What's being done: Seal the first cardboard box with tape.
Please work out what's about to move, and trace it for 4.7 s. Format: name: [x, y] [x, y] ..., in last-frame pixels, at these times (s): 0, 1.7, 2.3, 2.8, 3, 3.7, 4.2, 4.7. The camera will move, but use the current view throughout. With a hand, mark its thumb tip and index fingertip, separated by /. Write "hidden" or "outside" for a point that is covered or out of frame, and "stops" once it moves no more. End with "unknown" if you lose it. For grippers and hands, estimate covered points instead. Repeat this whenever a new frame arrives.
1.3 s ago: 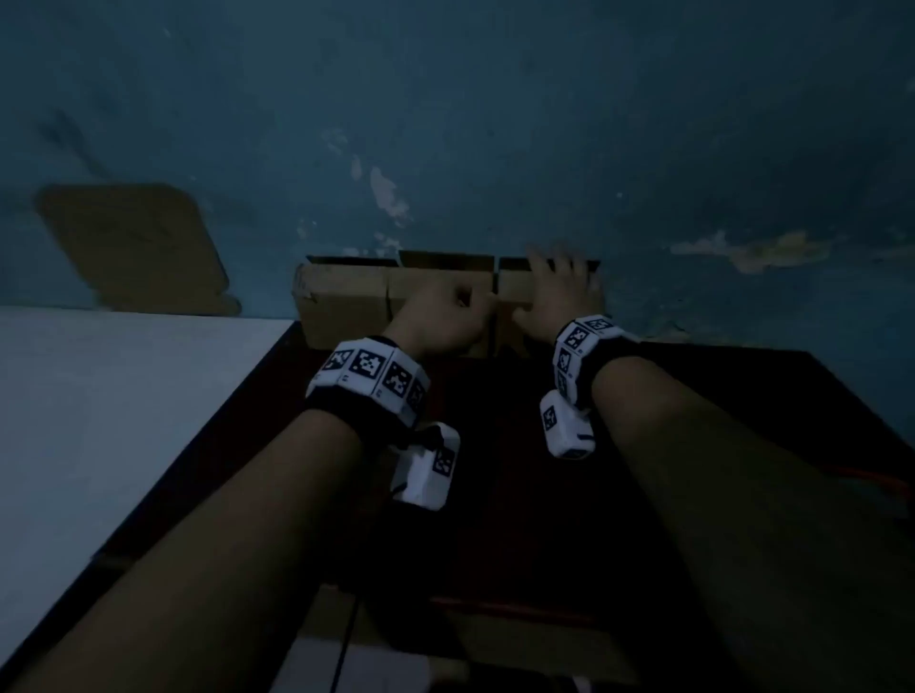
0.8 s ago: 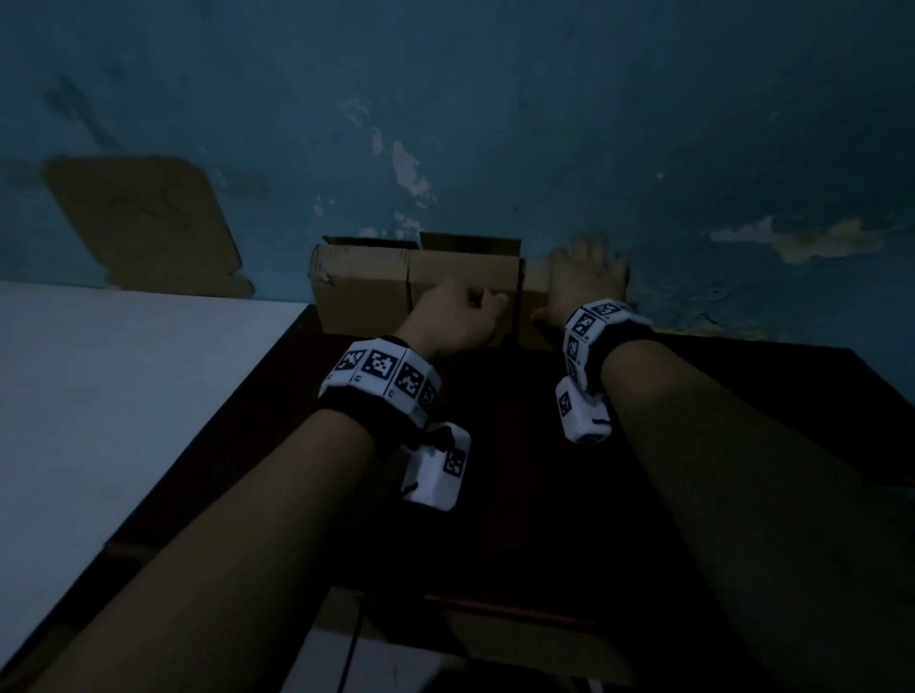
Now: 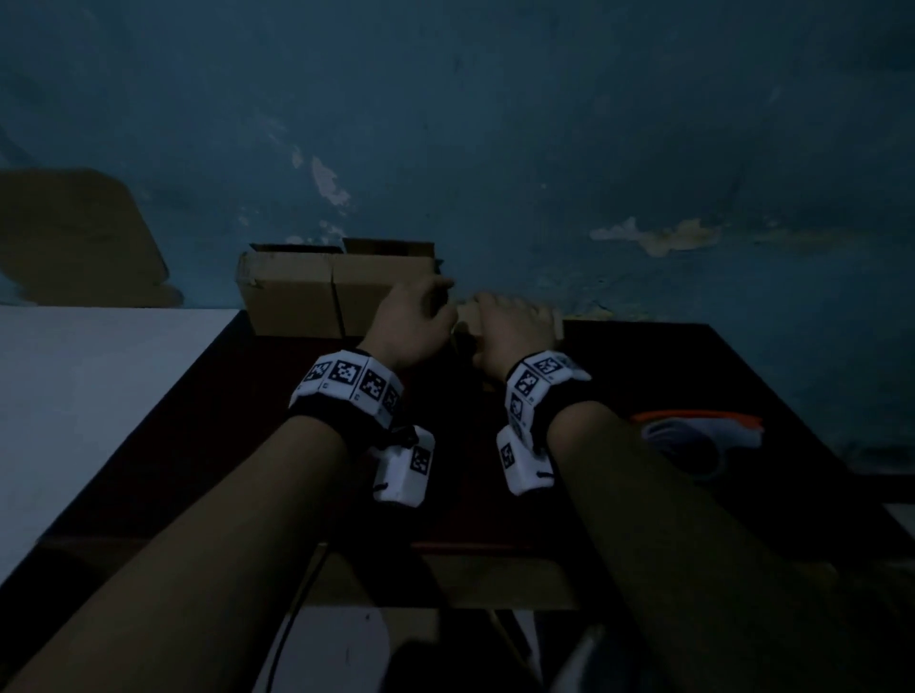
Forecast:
small brown cardboard box: [506, 336] [537, 385] [501, 413] [483, 428] [481, 431] [481, 429] [481, 434] [466, 434]
orange tape dispenser with tape roll: [696, 440] [729, 438] [608, 344] [535, 300] [509, 296] [501, 324] stops
left hand: [452, 305]/[452, 289] [501, 359]/[504, 340] [471, 408]/[467, 356] [450, 424]/[451, 369] [449, 423]/[453, 368] [454, 421]/[446, 362] [408, 383]/[445, 363] [365, 319]/[430, 356]
right hand: [473, 346]/[482, 300] [624, 430]/[636, 423] [611, 275]/[611, 309] [557, 261]/[557, 239] [531, 266]/[522, 251] [473, 275]/[487, 300] [469, 276]/[478, 298] [474, 282]/[483, 303]

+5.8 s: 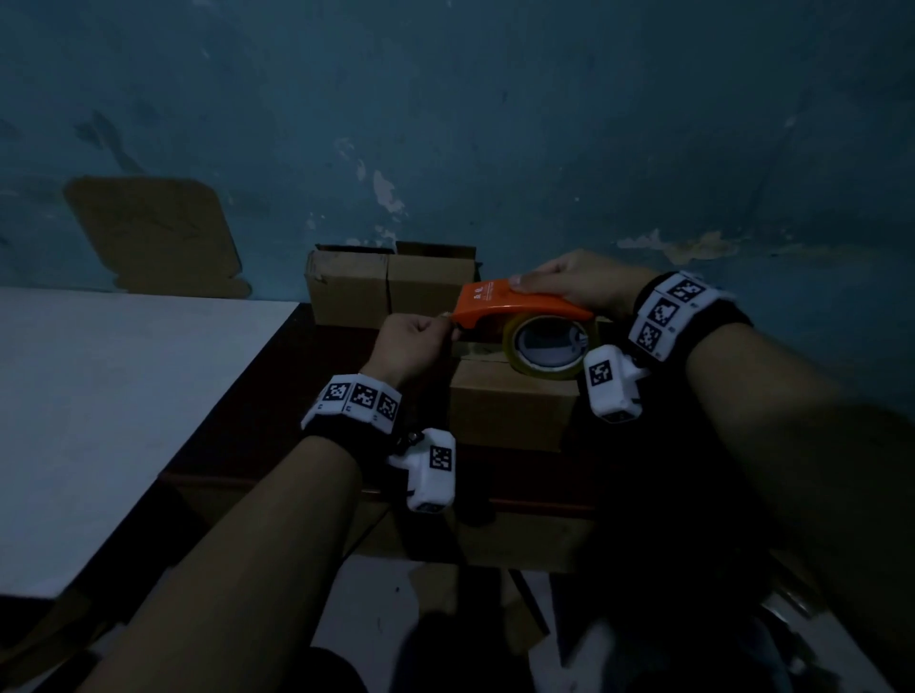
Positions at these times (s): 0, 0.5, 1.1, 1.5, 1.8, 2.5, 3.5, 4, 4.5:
small brown cardboard box: [513, 402] [513, 402] [513, 402] [513, 402] [513, 402] [516, 401] [460, 407] [463, 402] [467, 404]
orange tape dispenser with tape roll: [532, 324] [534, 330] [526, 333] [526, 334] [524, 335] [522, 332] [468, 340] [571, 354] [635, 379]
left hand: [451, 321]/[458, 348] [416, 331]/[423, 359] [430, 371]/[435, 402] [441, 376]/[445, 408] [441, 373]/[443, 407] [465, 370]/[463, 340] [443, 417]/[430, 343] stops
right hand: [507, 279]/[513, 290] [509, 284]/[521, 296] [499, 289]/[515, 304] [491, 289]/[516, 306] [491, 288]/[513, 312] [491, 287]/[521, 312] [434, 300]/[484, 312] [540, 314]/[585, 329] [610, 344]/[612, 354]

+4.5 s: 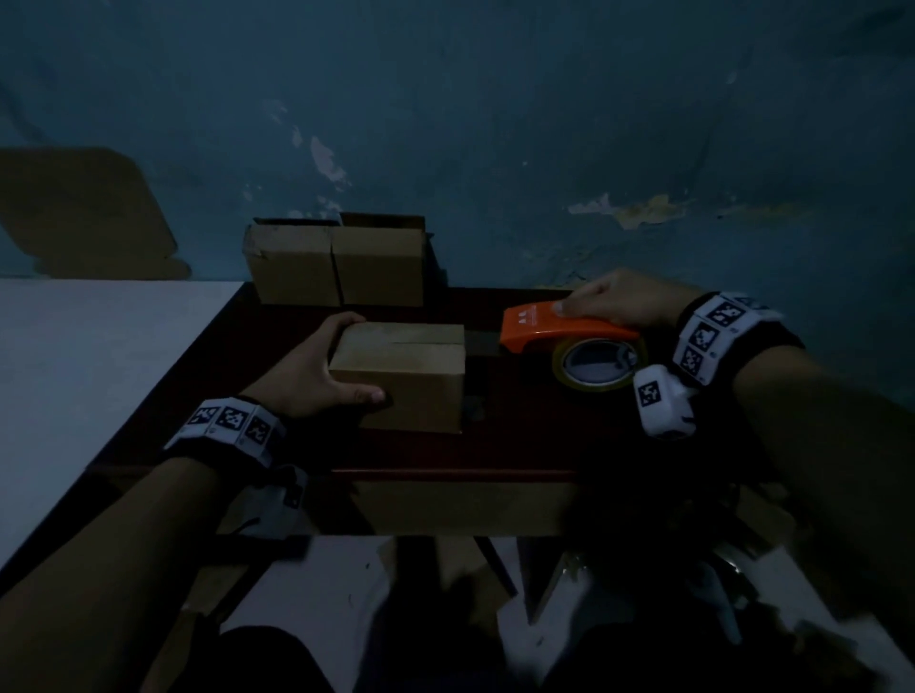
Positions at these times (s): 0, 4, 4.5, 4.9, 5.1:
orange tape dispenser with tape roll: [576, 342] hidden hidden hidden [551, 313]
left hand: [385, 393]/[369, 319] [383, 395]/[369, 320] [388, 392]/[372, 316] [369, 389]/[349, 322] [385, 395]/[370, 321]

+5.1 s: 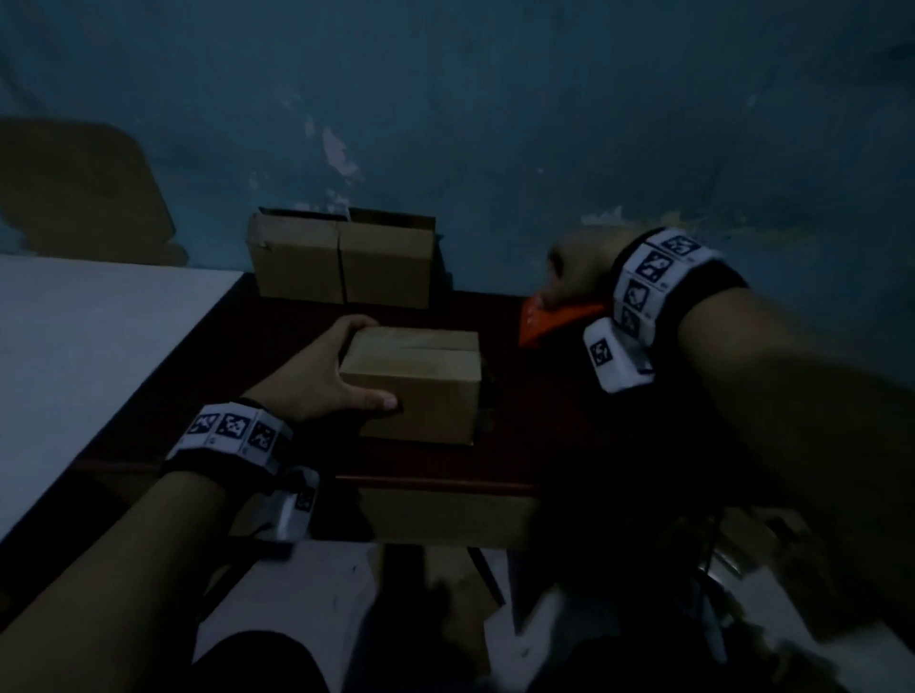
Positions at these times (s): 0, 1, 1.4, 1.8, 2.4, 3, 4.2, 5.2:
small brown cardboard box: [415, 381] [420, 385] [414, 386] [415, 386] [417, 386] [422, 360] [453, 374] [455, 376]
orange tape dispenser with tape roll: [566, 326] [550, 359] [565, 376] [565, 376] [565, 376] [565, 376] [565, 376] [550, 350]
left hand: [395, 402]/[381, 324] [398, 404]/[382, 325] [399, 405]/[382, 325] [398, 404]/[381, 325] [398, 402]/[375, 316] [400, 383]/[371, 302] [430, 351]/[428, 325] [453, 376]/[432, 331]
right hand: [535, 303]/[562, 288] [527, 323]/[528, 313] [447, 333]/[445, 300] [481, 335]/[477, 314] [478, 331]/[461, 327] [503, 328]/[491, 346] [462, 413]/[476, 387] [543, 350]/[558, 334]

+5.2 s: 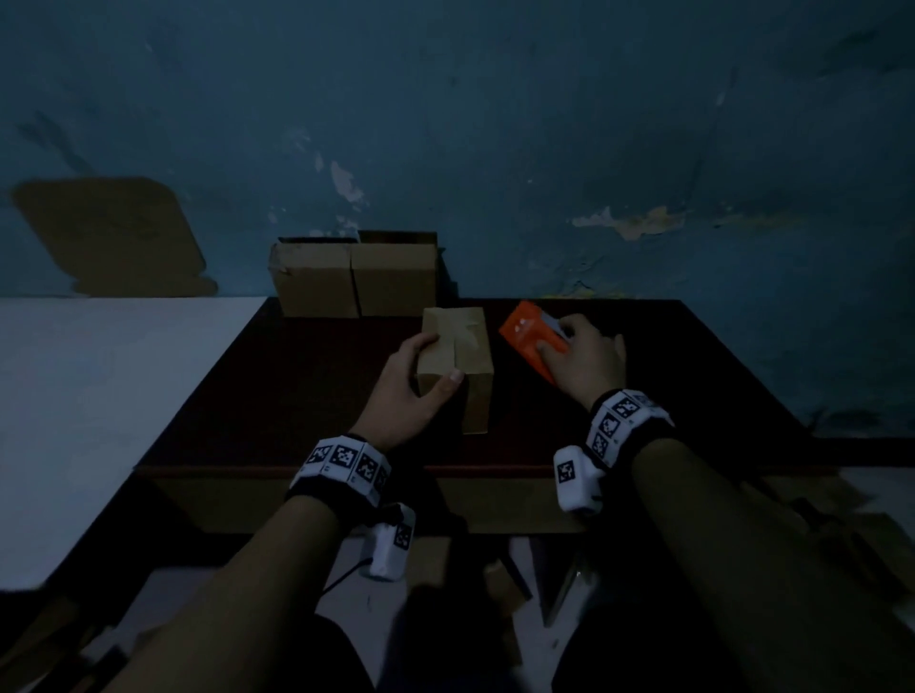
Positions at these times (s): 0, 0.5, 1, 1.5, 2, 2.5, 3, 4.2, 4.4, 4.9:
orange tape dispenser with tape roll: [546, 342] [522, 292] [521, 305] [534, 349] [570, 356] [564, 361] [566, 375] [565, 377] [564, 379] [613, 377]
left hand: [458, 369]/[437, 332] [404, 277]/[432, 293] [441, 286]/[457, 315] [428, 334]/[433, 368] [399, 357]/[409, 382] [400, 357]/[404, 391] [409, 364]/[413, 398] [492, 345]/[476, 350] [490, 346]/[469, 351] [489, 348]/[471, 358]
right hand: [540, 343]/[554, 328] [520, 263]/[519, 266] [505, 274]/[505, 278] [503, 310]/[509, 317] [542, 315]/[545, 325] [536, 325]/[540, 333] [541, 339]/[547, 355] [539, 341]/[545, 355] [540, 343]/[544, 358] [585, 337]/[589, 352]

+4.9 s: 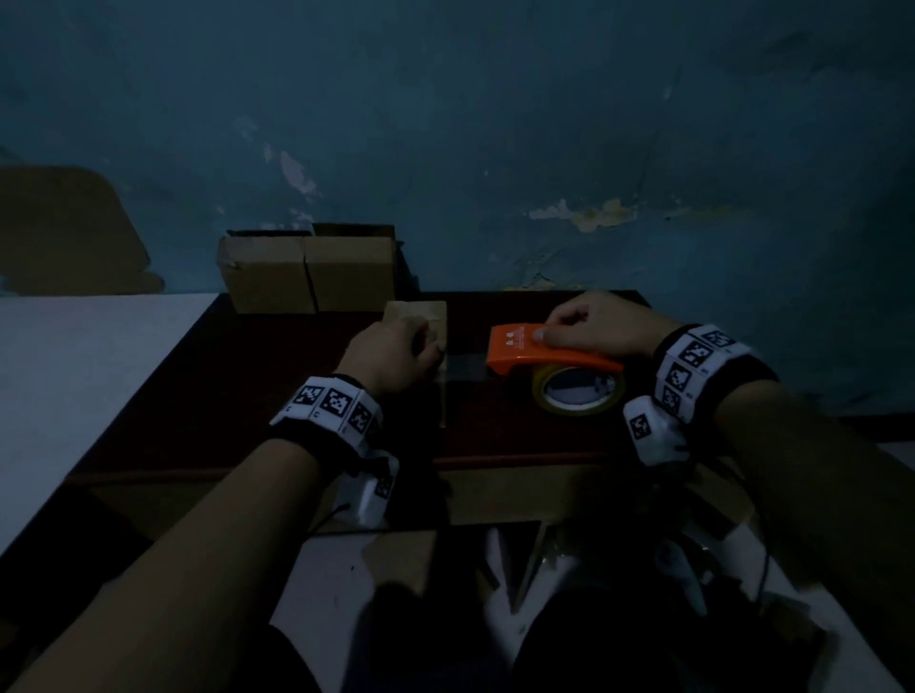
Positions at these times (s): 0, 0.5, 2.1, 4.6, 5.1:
orange tape dispenser with tape roll: [559, 366] [560, 362] [526, 368] stops
right hand: [532, 327]/[538, 341] [532, 337]/[531, 337] [490, 356]/[525, 341] unknown

